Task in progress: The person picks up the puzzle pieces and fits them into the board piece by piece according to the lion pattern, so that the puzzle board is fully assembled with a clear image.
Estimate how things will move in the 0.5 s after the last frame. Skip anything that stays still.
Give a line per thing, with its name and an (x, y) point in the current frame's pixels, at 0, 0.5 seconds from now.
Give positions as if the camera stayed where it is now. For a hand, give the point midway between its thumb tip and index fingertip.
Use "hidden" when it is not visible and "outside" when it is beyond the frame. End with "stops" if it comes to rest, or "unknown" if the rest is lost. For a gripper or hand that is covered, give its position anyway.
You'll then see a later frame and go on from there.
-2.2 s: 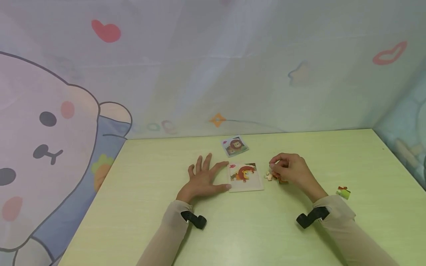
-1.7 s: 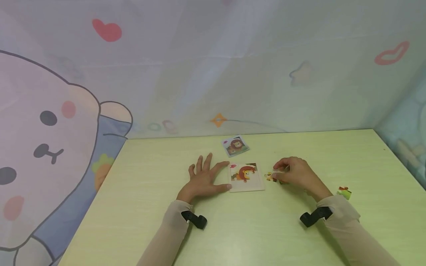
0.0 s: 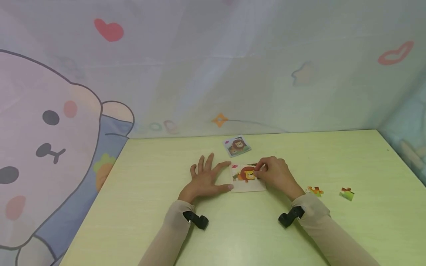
right hand: (251, 169) (261, 164)

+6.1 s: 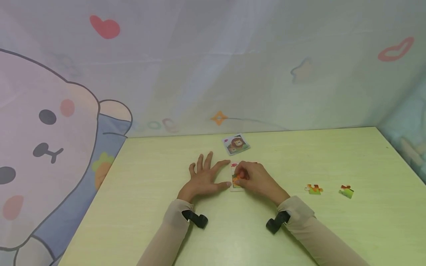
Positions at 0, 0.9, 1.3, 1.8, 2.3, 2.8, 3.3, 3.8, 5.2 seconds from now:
orange, red and green edge puzzle piece: (314, 189) (314, 189) (314, 189) (314, 189) (314, 189) (314, 189) (314, 189) hidden (308, 181)
right hand: (234, 175) (235, 173) (236, 174) (237, 175) (235, 181) (235, 178) (240, 174) (278, 175) (302, 180)

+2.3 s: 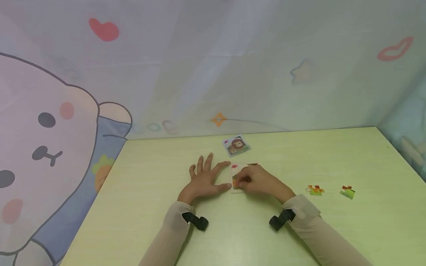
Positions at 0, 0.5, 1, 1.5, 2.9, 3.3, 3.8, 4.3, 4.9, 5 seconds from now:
orange, red and green edge puzzle piece: (315, 190) (315, 190) (315, 190) hidden (309, 182) (288, 181) (268, 181) (255, 182) (248, 184) (248, 184)
right hand: (236, 182) (235, 180) (240, 175) (279, 176) (303, 181) (283, 176) (264, 176) (253, 177) (246, 178) (246, 177)

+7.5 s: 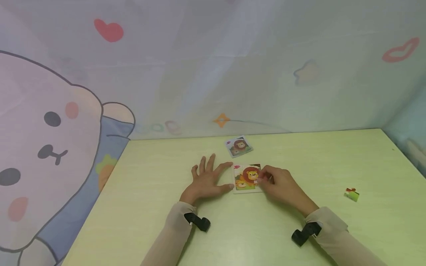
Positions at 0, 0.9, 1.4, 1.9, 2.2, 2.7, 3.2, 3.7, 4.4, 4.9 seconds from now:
green and red corner puzzle piece: (351, 194) (351, 194) (351, 194) (350, 192) (348, 190) (320, 185) (296, 180) (272, 182) (263, 182) (261, 182)
right hand: (255, 177) (315, 175) (340, 183) (340, 186) (336, 186) (310, 181) (289, 177) (266, 179) (256, 178) (254, 179)

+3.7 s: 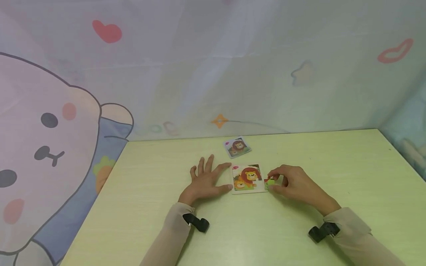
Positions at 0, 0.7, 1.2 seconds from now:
green and red corner puzzle piece: (270, 183) (260, 183) (259, 183)
right hand: (265, 180) (254, 179) (252, 180)

